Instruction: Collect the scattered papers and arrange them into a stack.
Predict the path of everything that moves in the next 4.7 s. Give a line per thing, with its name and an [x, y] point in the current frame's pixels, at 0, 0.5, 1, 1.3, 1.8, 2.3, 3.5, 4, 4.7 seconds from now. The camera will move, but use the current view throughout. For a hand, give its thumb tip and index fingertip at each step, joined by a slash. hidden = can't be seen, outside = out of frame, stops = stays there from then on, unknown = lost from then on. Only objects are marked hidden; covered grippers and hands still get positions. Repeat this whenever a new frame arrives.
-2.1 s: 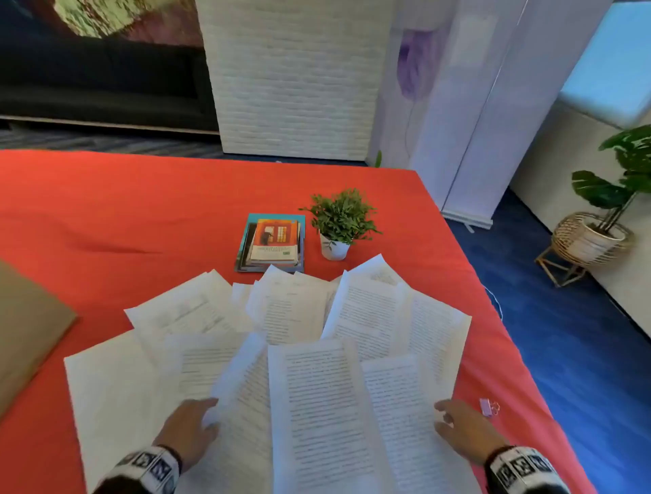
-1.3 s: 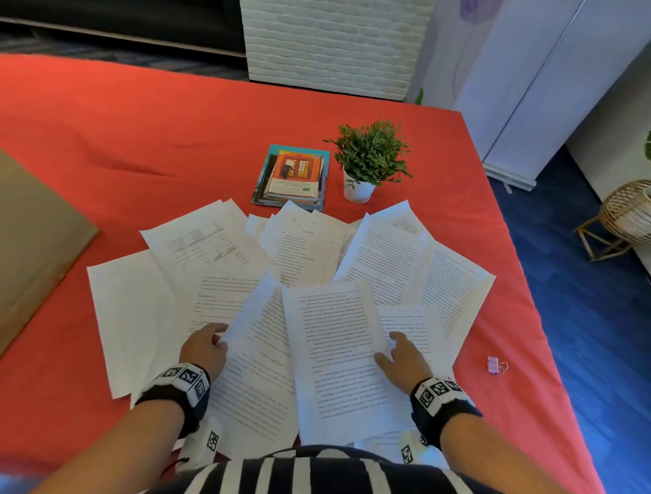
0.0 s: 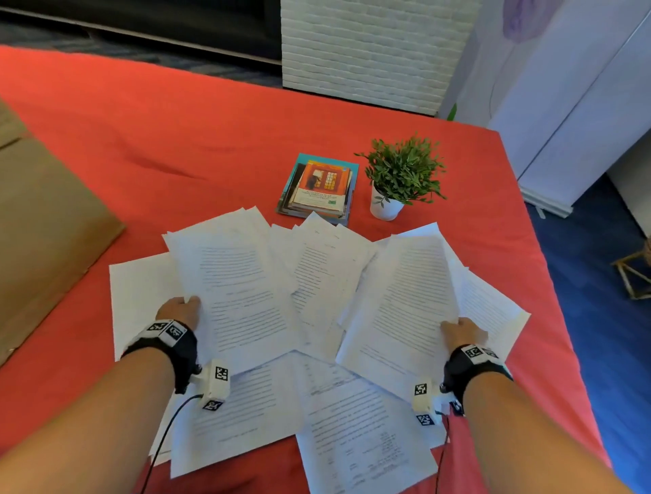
stack of printed white papers: [405, 311] [445, 330] [447, 297] [391, 284] [314, 325] [326, 349] [351, 293] [341, 307] [401, 279]
bunch of printed white sheets: [236, 295] [246, 298] [219, 303] [207, 324] [194, 354] [186, 345] [205, 350] [167, 267] [260, 222]
left hand: [197, 298]/[190, 307] [215, 308]/[178, 295] [175, 321]/[163, 331] [158, 350]/[143, 349] [154, 369]/[144, 373] [136, 367]/[121, 356] [152, 358]/[149, 359] [99, 287]/[42, 238] [198, 234]/[199, 231]
right hand: [443, 326]/[447, 330] [485, 350]/[487, 350] [484, 306]/[472, 302] [441, 269]/[465, 237] [356, 327]/[359, 325] [369, 349]/[369, 325] [419, 296]/[413, 300] [390, 301]/[387, 289] [439, 296]/[440, 286]

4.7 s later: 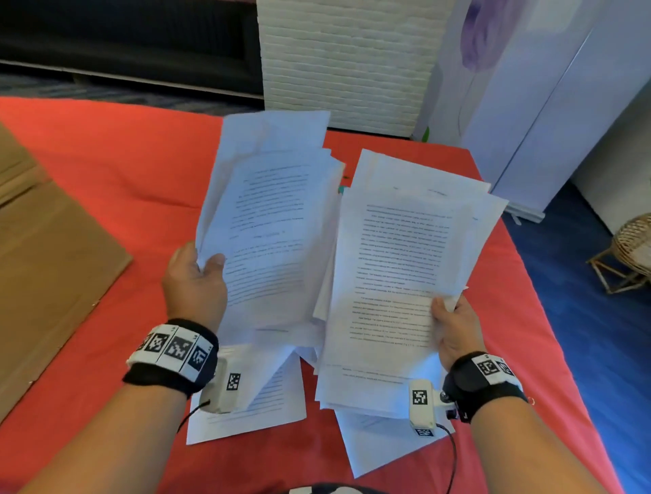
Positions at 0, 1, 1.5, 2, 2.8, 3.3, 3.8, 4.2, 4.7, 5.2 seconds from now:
stack of printed white papers: [397, 280] [322, 362] [326, 316] [348, 276] [362, 295] [394, 278] [395, 283] [373, 308] [373, 314] [374, 318]
left hand: [220, 253]/[221, 250] [291, 365]/[270, 337] [295, 332]/[284, 304] [295, 274]/[294, 261] [329, 317]/[318, 276] [369, 264]/[340, 235] [364, 219]/[369, 220] [341, 313]/[306, 252] [322, 329]/[334, 293] [346, 317]/[339, 295]
right hand: [430, 293]/[430, 286] [365, 351]/[356, 342] [389, 311]/[389, 309] [426, 272]/[420, 247] [400, 319]/[397, 277] [419, 309]/[420, 284] [431, 307]/[427, 273] [417, 323]/[414, 293] [417, 332]/[413, 300] [405, 330]/[408, 307]

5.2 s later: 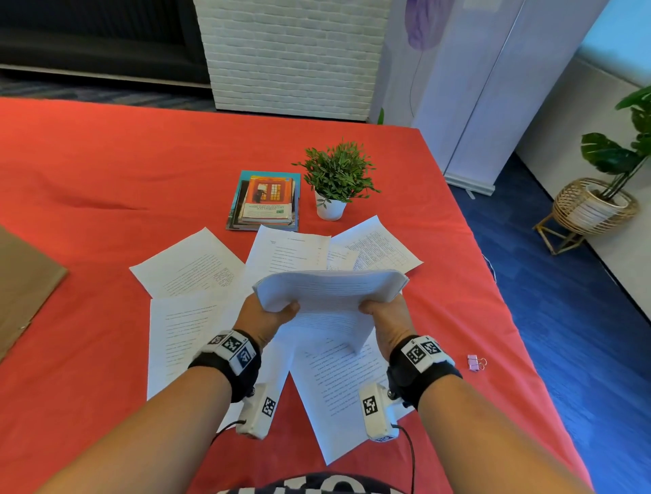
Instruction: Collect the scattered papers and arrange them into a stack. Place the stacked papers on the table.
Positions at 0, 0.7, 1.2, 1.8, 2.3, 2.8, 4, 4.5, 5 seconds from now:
stack of printed white papers: [328, 304] [315, 286] [278, 281] [237, 318] [264, 290] [396, 286] [417, 309] stops
pile of printed white papers: [325, 367] [325, 367] [325, 367] [291, 319] [280, 346] [297, 311] [243, 335] [213, 322] [186, 303]
left hand: [300, 306]/[289, 284] [296, 287]/[291, 277] [240, 316]/[237, 301] [199, 353]/[197, 339] [237, 323]/[232, 312] [319, 326]/[301, 297] [182, 372]/[159, 339] [192, 388]/[169, 354] [196, 319]/[184, 312]
right hand: [359, 311]/[360, 288] [360, 299]/[354, 289] [371, 311]/[367, 311] [367, 310]/[358, 294] [334, 299]/[338, 290] [436, 318]/[433, 314] [317, 354]/[319, 350] [339, 320]/[335, 313] [338, 333]/[328, 324]

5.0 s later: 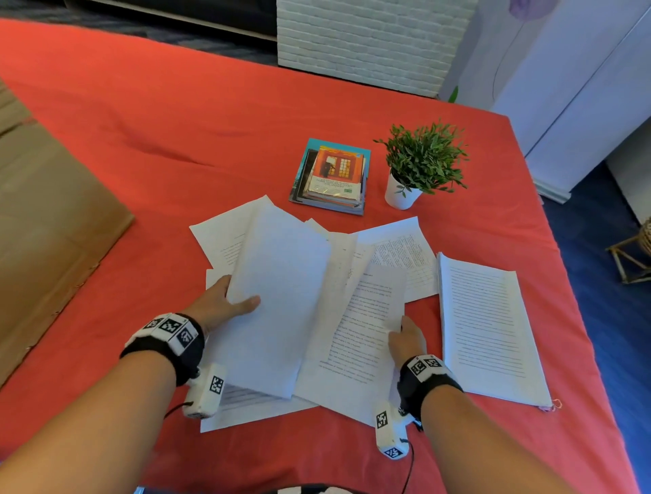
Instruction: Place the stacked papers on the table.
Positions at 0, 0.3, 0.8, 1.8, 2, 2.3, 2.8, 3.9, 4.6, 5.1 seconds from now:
pile of printed white papers: [310, 316] [330, 321] [321, 323] [338, 332] [354, 326] [355, 330] [348, 330] [373, 364] [364, 353] [322, 349]
left hand: [263, 298]/[247, 285] [275, 266]/[280, 256] [258, 293]/[282, 287] [272, 317]/[265, 294] [246, 315]/[235, 294] [253, 322]/[240, 299] [231, 348]/[223, 357] [250, 295]/[243, 294] [184, 325]/[193, 297] [269, 355]/[266, 329]
right hand: [399, 337]/[387, 324] [403, 337]/[393, 328] [410, 329]/[400, 325] [387, 322]/[385, 314] [407, 323]/[408, 316] [401, 331]/[397, 329] [400, 329]/[397, 322] [418, 357]/[405, 339] [408, 338]/[401, 328] [381, 320]/[372, 326]

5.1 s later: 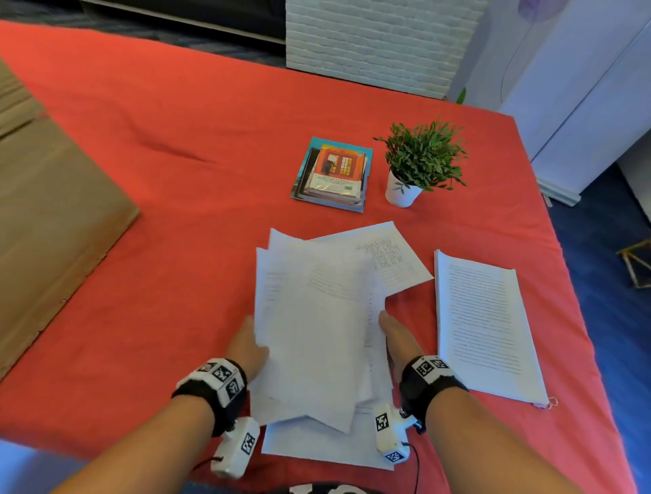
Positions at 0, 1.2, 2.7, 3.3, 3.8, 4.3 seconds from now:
stack of printed white papers: [486, 326] [486, 326] [486, 326] [486, 326] [486, 326] [474, 321]
pile of printed white papers: [317, 341] [365, 347] [378, 315] [383, 246] [378, 266] [364, 311]
white sheet with printed table: [378, 259] [289, 231] [401, 291] hidden hidden hidden
left hand: [265, 345]/[263, 320] [231, 266]/[228, 269] [333, 314]/[331, 290] [353, 271]/[337, 243] [344, 283]/[339, 266] [332, 314]/[323, 298]
right hand: [376, 313]/[367, 320] [399, 331]/[405, 327] [428, 311]/[425, 308] [426, 282]/[435, 244] [424, 296]/[422, 276] [508, 353]/[528, 341]

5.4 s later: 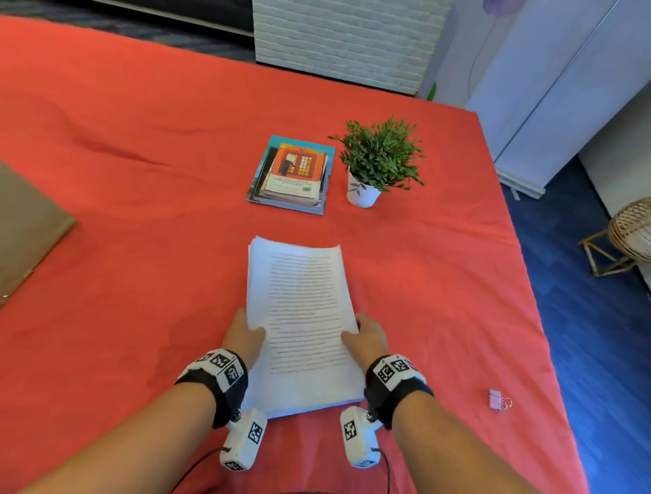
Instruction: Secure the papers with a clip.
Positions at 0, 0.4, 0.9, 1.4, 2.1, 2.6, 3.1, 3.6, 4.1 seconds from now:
stack of printed white papers: [302, 324] [331, 272] [326, 304] [322, 314] [317, 310] [318, 305] [297, 298] [310, 300] [316, 296]
left hand: [261, 326]/[258, 311] [273, 290]/[284, 263] [290, 268]/[284, 247] [297, 268]/[276, 238] [271, 232]/[287, 230] [282, 287]/[282, 248] [276, 289]/[283, 251] [287, 275]/[287, 252] [284, 278]/[293, 253]
right hand: [345, 334]/[340, 323] [376, 274]/[376, 254] [392, 294]/[406, 229] [391, 306]/[417, 245] [398, 300]/[383, 245] [387, 308]/[398, 264] [322, 289]/[302, 233] [394, 282]/[393, 225] [378, 287]/[385, 248]

